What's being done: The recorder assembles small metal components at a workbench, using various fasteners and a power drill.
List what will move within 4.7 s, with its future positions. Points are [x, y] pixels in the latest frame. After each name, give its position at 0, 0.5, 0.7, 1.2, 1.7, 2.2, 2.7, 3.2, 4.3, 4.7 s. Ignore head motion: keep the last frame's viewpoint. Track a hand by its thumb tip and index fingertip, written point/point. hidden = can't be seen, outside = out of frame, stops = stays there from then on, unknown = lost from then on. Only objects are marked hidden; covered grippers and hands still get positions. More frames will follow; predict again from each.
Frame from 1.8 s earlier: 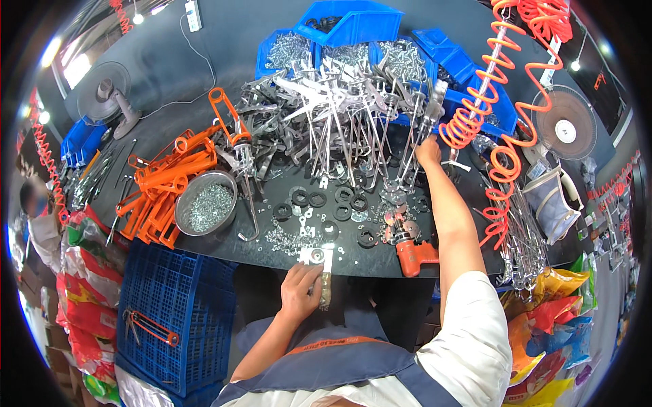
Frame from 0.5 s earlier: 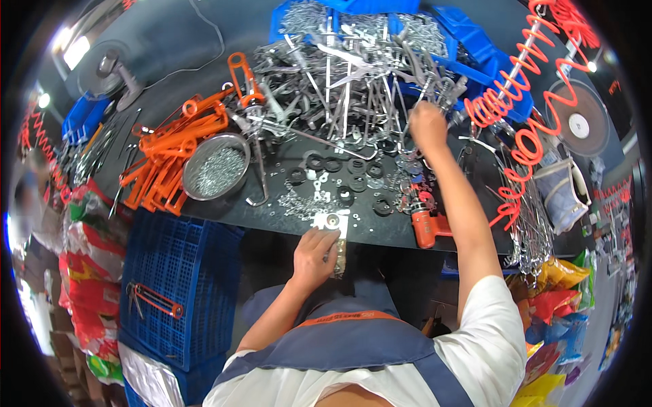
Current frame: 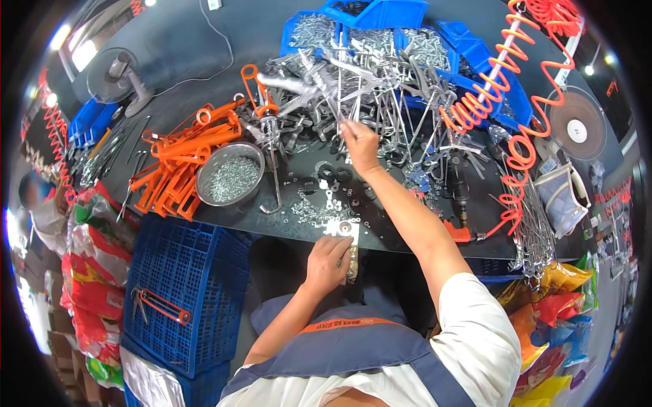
left hand: [348, 251]/[351, 239] [349, 250]/[354, 238] [344, 252]/[350, 241] [340, 254]/[345, 242] [387, 270]/[402, 258] [387, 181]/[383, 179] [399, 176]/[385, 179] [443, 129]/[445, 136] [477, 297]/[484, 294] [471, 295]/[477, 293]
right hand: [342, 127]/[343, 121] [433, 118]/[429, 121] [427, 116]/[425, 119] [414, 140]/[422, 127] [475, 243]/[476, 237] [396, 192]/[402, 192] [402, 192]/[404, 192] [438, 183]/[439, 180] unknown

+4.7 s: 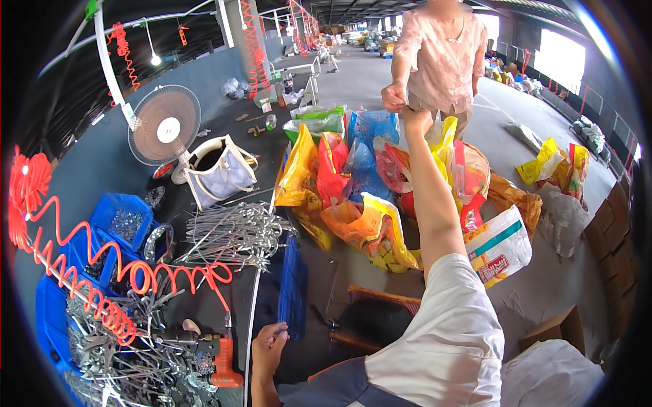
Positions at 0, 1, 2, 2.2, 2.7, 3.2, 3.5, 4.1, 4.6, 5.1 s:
small black ring: [406, 109] hidden [203, 368] [208, 365] [207, 369] [206, 368] [210, 370] hidden hidden hidden
left hand: [285, 335]/[284, 325] [271, 386]/[269, 380] outside [190, 401]/[191, 396] [186, 374]/[188, 371] [197, 370]/[193, 367] [193, 372]/[195, 367] outside outside outside
right hand: [402, 105]/[407, 106] [272, 384]/[271, 378] [201, 377]/[195, 365] [204, 373]/[200, 364] [210, 375]/[202, 365] [205, 374]/[198, 365] [210, 379]/[199, 363] [213, 373]/[191, 361] outside outside

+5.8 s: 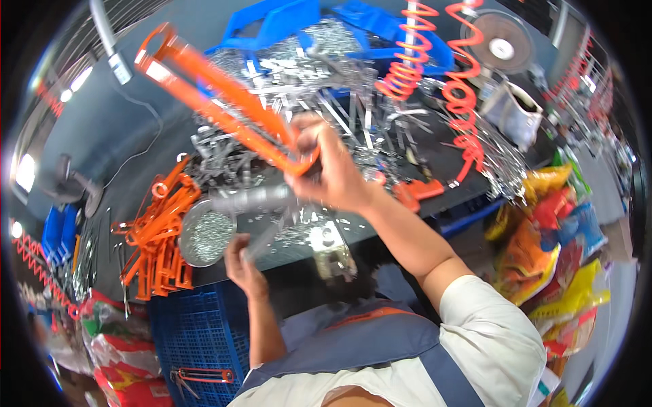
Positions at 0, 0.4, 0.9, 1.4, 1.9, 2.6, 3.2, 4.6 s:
orange caulking gun frame: [224, 100] [340, 227] [309, 221] [256, 238] [255, 244] [263, 247] [315, 219] [281, 266]
metal caulking gun handle with hooked rod: [267, 199] [361, 316] [369, 305] [352, 314] [340, 308] [337, 312] [344, 285] [345, 292]
round metal plunger disc: hidden hidden [380, 275] [358, 280] [340, 275] hidden hidden [335, 264]
left hand: [249, 252]/[238, 234] [358, 267]/[359, 226] [371, 254]/[365, 232] [356, 262]/[346, 241] [338, 262]/[334, 249] [345, 270]/[335, 257] [340, 252]/[325, 242] [344, 278]/[327, 248]
right hand: [287, 179]/[299, 148] [362, 306]/[385, 237] [374, 294]/[378, 219] [365, 281]/[347, 272] [353, 300]/[357, 294] [349, 292]/[351, 290] [339, 278]/[339, 271] [343, 280]/[338, 250]

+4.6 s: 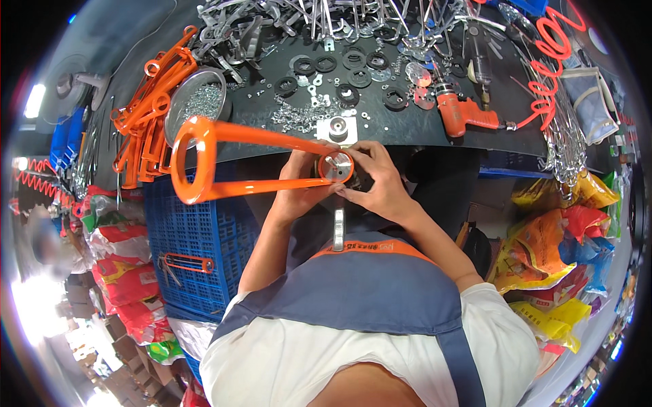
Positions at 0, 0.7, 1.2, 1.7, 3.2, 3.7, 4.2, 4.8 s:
orange caulking gun frame: [260, 161] [256, 154] [253, 152] [198, 184] hidden [219, 205] [221, 202] [208, 205]
metal caulking gun handle with hooked rod: [339, 206] [342, 204] [345, 200] [339, 192] [351, 197] [351, 196] [352, 196] [345, 202]
round metal plunger disc: [336, 167] [330, 167] [328, 165] [301, 153] hidden [306, 170] [309, 168] [320, 169]
left hand: [344, 187]/[330, 145] [332, 185]/[315, 140] [329, 179]/[313, 131] [302, 183]/[264, 125] unknown
right hand: [343, 189]/[345, 150] [330, 183]/[346, 158] [332, 185]/[342, 157] [331, 185]/[346, 156] [335, 182]/[348, 156] [345, 181]/[345, 152] [353, 185]/[340, 155] [342, 188]/[346, 154]

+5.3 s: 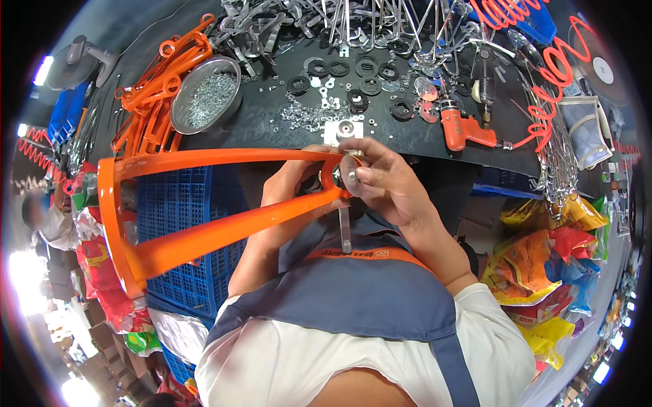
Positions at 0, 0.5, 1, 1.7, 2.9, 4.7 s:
orange caulking gun frame: [224, 203] [232, 194] [340, 151] [321, 150] [299, 146] [319, 136]
orange pneumatic drill: [459, 129] [459, 129] [459, 129] [459, 129] hidden [445, 132]
round metal plunger disc: [350, 175] [392, 179] [392, 159] [332, 169] [342, 175] [342, 175]
left hand: [345, 204]/[326, 149] [345, 209]/[325, 155] [347, 190]/[339, 165] [349, 200]/[319, 160] [340, 208]/[332, 185] [190, 95]/[194, 88]
right hand: [361, 173]/[343, 147] [407, 161]/[401, 162] [402, 154]/[398, 160] [347, 154]/[348, 165] [344, 195]/[340, 182] [454, 139]/[453, 119]

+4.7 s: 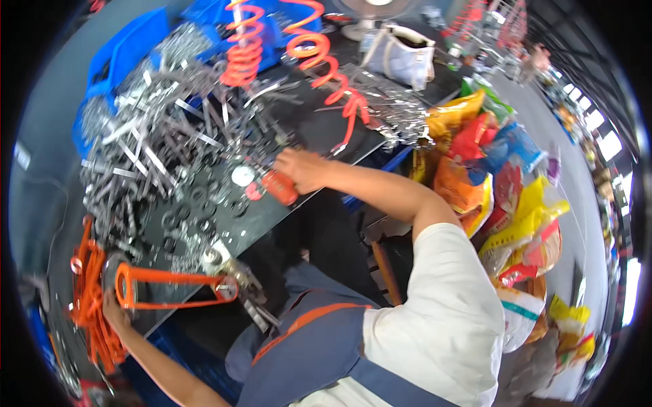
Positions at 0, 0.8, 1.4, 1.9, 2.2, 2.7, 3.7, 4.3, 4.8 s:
orange pneumatic drill: [282, 185] [282, 160] [319, 198] [322, 206] [312, 191] [325, 186] [335, 178] [315, 233] [329, 203]
left hand: [113, 290]/[112, 283] [94, 264]/[100, 252] [103, 222]/[111, 208] [108, 219]/[114, 206] [109, 228]/[112, 214] [113, 228]/[113, 215] [98, 287]/[101, 285] [117, 260]/[118, 266] [126, 224]/[125, 219]
right hand: [294, 182]/[280, 170] [265, 150]/[256, 141] [302, 187]/[288, 177] [308, 200]/[296, 194] [296, 186]/[286, 182] [310, 176]/[301, 173] [321, 174]/[309, 161] [334, 206]/[314, 198] [318, 191]/[304, 184]

